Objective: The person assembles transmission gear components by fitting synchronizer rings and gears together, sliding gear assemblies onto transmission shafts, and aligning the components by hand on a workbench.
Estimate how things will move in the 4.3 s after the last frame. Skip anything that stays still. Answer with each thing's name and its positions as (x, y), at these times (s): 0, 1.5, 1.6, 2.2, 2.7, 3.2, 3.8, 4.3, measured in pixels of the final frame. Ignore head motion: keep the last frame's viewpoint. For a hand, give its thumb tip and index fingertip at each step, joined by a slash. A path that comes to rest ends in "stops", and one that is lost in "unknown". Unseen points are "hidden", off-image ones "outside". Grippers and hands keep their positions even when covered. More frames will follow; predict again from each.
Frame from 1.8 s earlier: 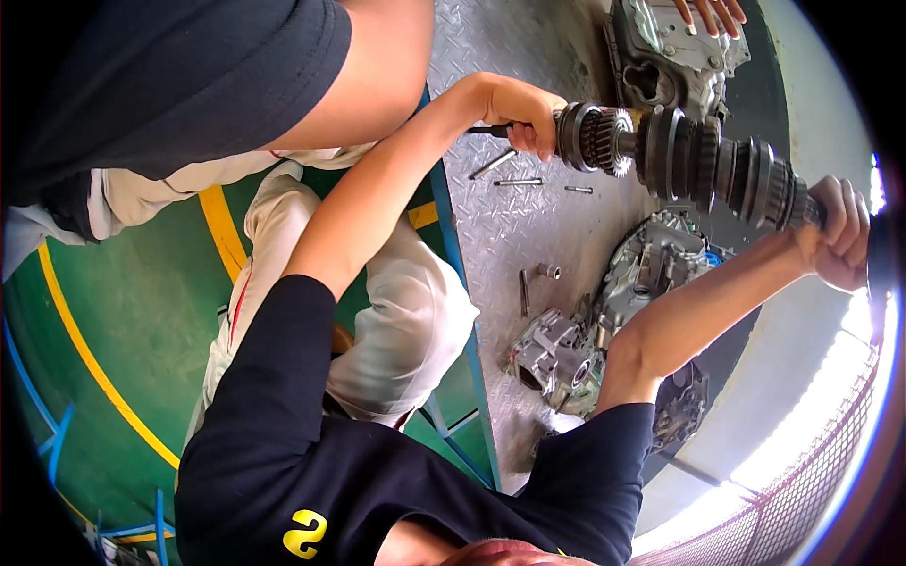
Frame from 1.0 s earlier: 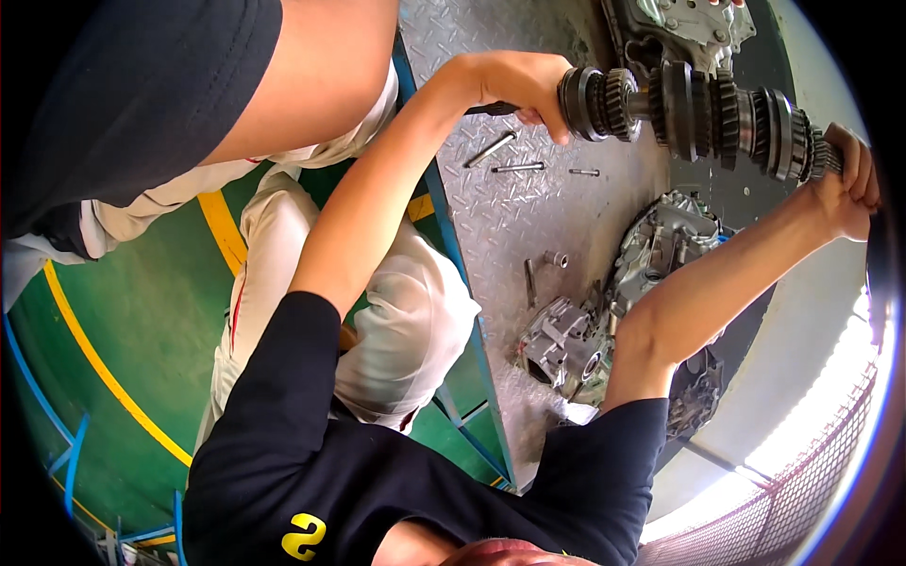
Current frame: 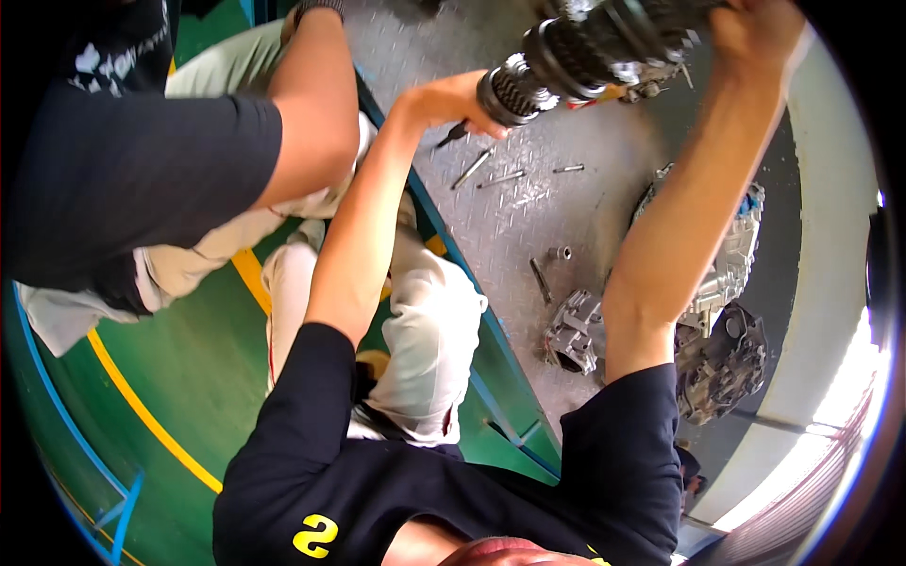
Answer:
main transmission shaft with gear stack: (616, 35) (659, 61) (638, 50) (614, 87) (644, 121) (639, 126) (671, 251) (631, 358)
short input shaft with gear and bearing: (481, 113) hidden hidden (520, 125) (531, 133) (505, 136) (529, 157) (674, 259)
splined synchronizer hub: (525, 83) hidden hidden (549, 116) (557, 131) (544, 130) (590, 194) (651, 286)
left hand: (506, 139)/(517, 121) (630, 115)/(610, 28) (626, 105)/(608, 31) (558, 162)/(538, 79) (566, 166)/(552, 101) (524, 163)/(511, 119) (532, 158)/(536, 152) (679, 224)/(681, 219)

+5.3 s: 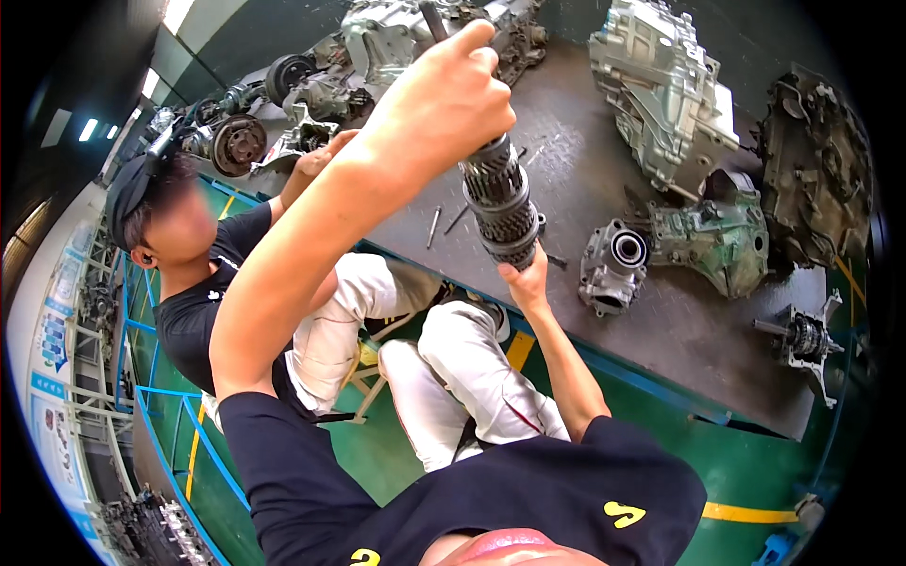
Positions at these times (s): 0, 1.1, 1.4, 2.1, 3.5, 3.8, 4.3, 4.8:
main transmission shaft with gear stack: (504, 215) (514, 221) (498, 221) (479, 218) (501, 233) (506, 236) (486, 242) (486, 233)
short input shaft with gear and bearing: (456, 71) (475, 94) (466, 86) (427, 95) (444, 127) (464, 128) (458, 110) (405, 146)
splined synchronizer hub: (491, 173) (509, 161) (495, 143) (430, 129) (466, 197) (475, 200) (446, 205) (444, 188)
left hand: (462, 107)/(460, 108) (516, 114)/(505, 98) (486, 88)/(487, 84) (403, 79)/(443, 95) (492, 158)/(463, 131) (497, 181)/(479, 139) (499, 148)/(472, 117) (413, 145)/(412, 140)
right hand: (496, 263)/(508, 229) (493, 262)/(509, 238) (488, 262)/(507, 235) (481, 267)/(501, 237) (478, 275)/(500, 239) stops

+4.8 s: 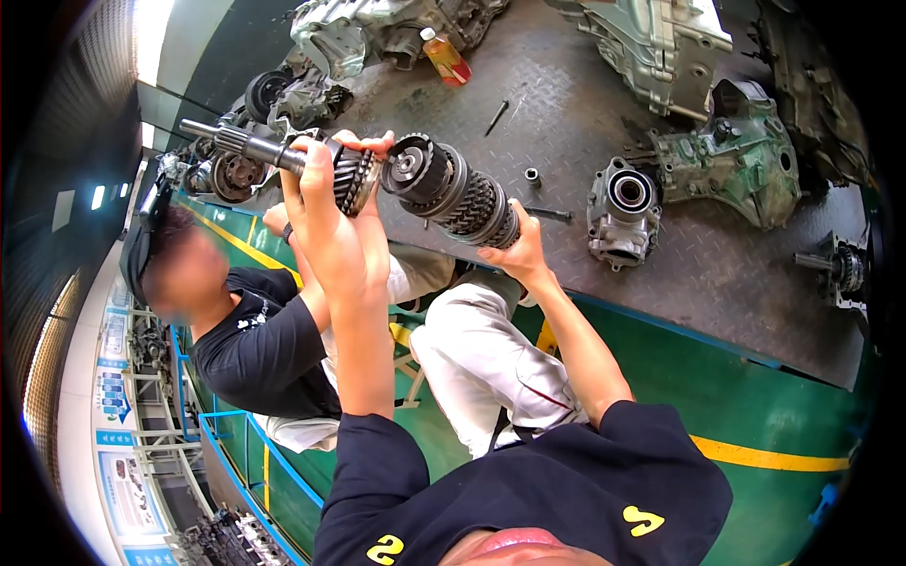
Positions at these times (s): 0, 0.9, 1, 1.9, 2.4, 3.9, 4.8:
main transmission shaft with gear stack: (469, 204) (480, 201) (477, 202) (496, 206) (515, 225) (529, 190) (514, 217)
short input shaft with gear and bearing: (297, 160) (280, 165) (282, 158) (413, 182) (441, 191) (441, 210) (441, 210)
splined synchronizer hub: (413, 168) (437, 158) (431, 159) (469, 164) (501, 188) (527, 132) (453, 170)
left hand: (314, 153)/(320, 146) (297, 168)/(309, 156) (304, 160)/(315, 151) (441, 186)/(424, 184) (462, 199)/(445, 195) (422, 218)/(390, 197) (488, 208)/(437, 127)
right hand: (474, 251)/(492, 211) (478, 247)/(495, 206) (477, 248)/(494, 206) (487, 256)/(500, 206) (490, 262)/(504, 220) (514, 251)/(513, 208) (498, 257)/(501, 204)

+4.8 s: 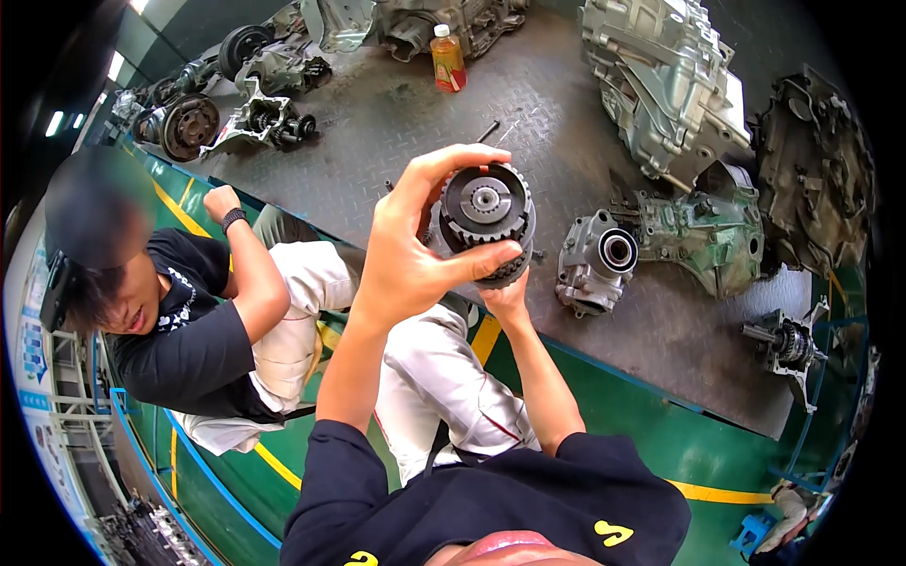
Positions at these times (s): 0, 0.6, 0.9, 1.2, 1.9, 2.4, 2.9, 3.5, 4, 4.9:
main transmission shaft with gear stack: (495, 248) (483, 235) (496, 227) (491, 232) (490, 241) (476, 194) (473, 183) (461, 177) (480, 176) (488, 191)
splined synchronizer hub: (486, 202) (478, 189) (496, 174) (487, 180) (485, 189) (463, 130) (476, 127) (442, 82) (384, 209) (424, 267)
left hand: (515, 255)/(479, 147) (434, 200)/(428, 101) (461, 225)/(428, 122) (440, 175)/(398, 81) (518, 240)/(480, 110) (362, 108)/(350, 66) (501, 155)/(481, 72) (463, 99)/(443, 46) (346, 186)/(394, 188) (391, 267)/(434, 260)
right hand: (475, 289)/(480, 230) (476, 286)/(478, 231) (487, 281)/(479, 231) (485, 284)/(481, 229) (478, 283)/(481, 229) (469, 260)/(481, 217) (462, 243)/(477, 214) (447, 240)/(476, 213) (458, 243)/(482, 210) (459, 255)/(483, 223)

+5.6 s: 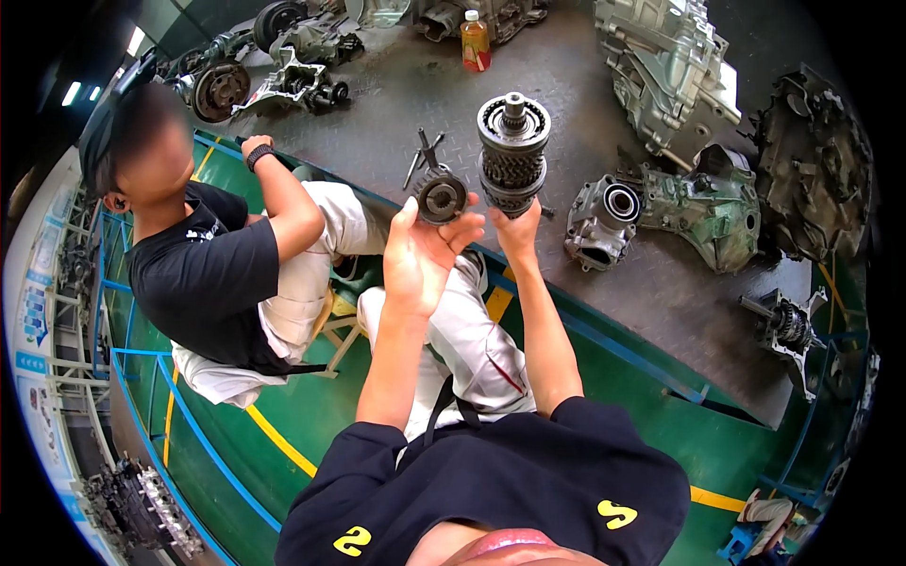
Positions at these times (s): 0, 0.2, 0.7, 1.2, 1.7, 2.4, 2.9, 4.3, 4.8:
main transmission shaft with gear stack: (512, 153) (508, 153) (507, 172) (507, 171) (510, 171) (510, 188) (519, 172) (531, 173) (554, 186)
splined synchronizer hub: (440, 197) (454, 151) (507, 107) (513, 99) (521, 94) (526, 119) (540, 101) (483, 186) (470, 192)
left hand: (409, 201)/(447, 183) (468, 176)/(426, 119) (515, 143)/(494, 71) (519, 134)/(508, 64) (526, 126)/(515, 59) (521, 152)/(533, 86) (536, 137)/(547, 68) (477, 171)/(487, 196) (440, 180)/(451, 183)
right hand: (482, 207)/(503, 180) (482, 207)/(503, 176) (481, 210)/(500, 176) (483, 211)/(502, 175) (481, 211)/(501, 178) (485, 217)/(501, 181) (490, 213)/(501, 183) (494, 221)/(507, 184) (506, 238)/(523, 192)

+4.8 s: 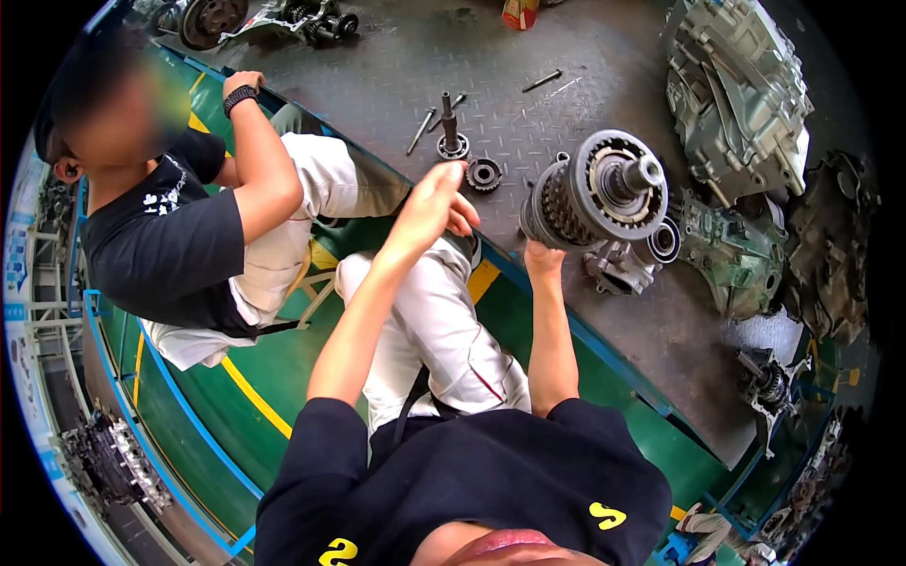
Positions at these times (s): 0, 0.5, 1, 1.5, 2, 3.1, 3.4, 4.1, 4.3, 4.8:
main transmission shaft with gear stack: (587, 195) (567, 188) (561, 209) (558, 229) (520, 227) (557, 221) (551, 216) (483, 217) (523, 198) (495, 216)
left hand: (456, 163)/(466, 164) (556, 118)/(568, 97) (464, 153)/(499, 148) (487, 158)/(509, 160) (531, 186)/(551, 104) (502, 197)/(549, 189) (485, 204)/(532, 194) (442, 216)/(485, 193) (450, 217)/(489, 190) (435, 225)/(478, 194)
right hand: (522, 245)/(548, 190) (536, 243)/(588, 175) (611, 273)/(658, 211) (579, 282)/(626, 230) (495, 289)/(518, 221) (632, 244)/(620, 192) (642, 217)/(617, 157) (559, 113)/(508, 66) (557, 132)/(578, 35) (466, 221)/(494, 157)

